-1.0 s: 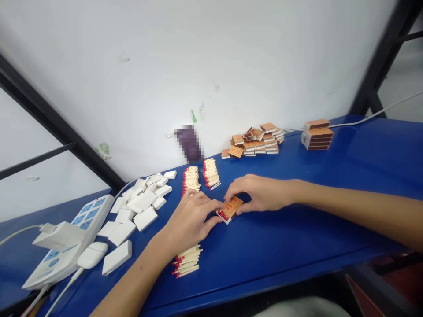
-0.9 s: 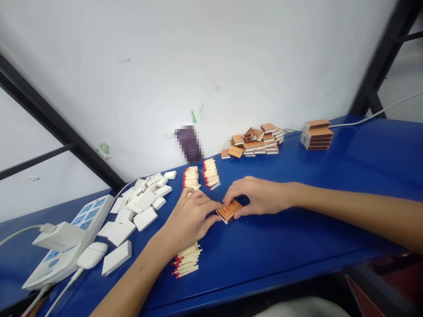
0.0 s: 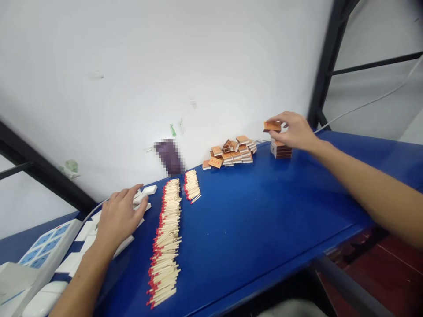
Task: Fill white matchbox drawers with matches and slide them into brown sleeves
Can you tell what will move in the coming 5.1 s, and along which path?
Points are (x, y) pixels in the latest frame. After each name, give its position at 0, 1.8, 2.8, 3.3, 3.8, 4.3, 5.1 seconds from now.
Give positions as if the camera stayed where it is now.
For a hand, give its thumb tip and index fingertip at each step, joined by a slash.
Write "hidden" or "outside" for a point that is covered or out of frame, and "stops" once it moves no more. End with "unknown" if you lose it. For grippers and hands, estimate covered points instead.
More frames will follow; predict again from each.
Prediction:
brown matchbox filled with matches: (272, 126) (280, 141) (276, 142) stops
empty white matchbox drawer: hidden hidden hidden (184, 199) (213, 221) (213, 224) (203, 225)
left hand: (147, 197)/(143, 187) (137, 202)/(137, 193) (129, 196)/(133, 195) (172, 202)/(178, 198) (152, 193)/(155, 199) (153, 200)/(159, 195) (178, 212)/(184, 209)
right hand: (269, 134)/(266, 126) (276, 149)/(270, 146) (212, 170)/(207, 165) (209, 180)/(207, 179) (214, 190)/(208, 194) (212, 229)/(198, 232) (207, 204)/(199, 204)

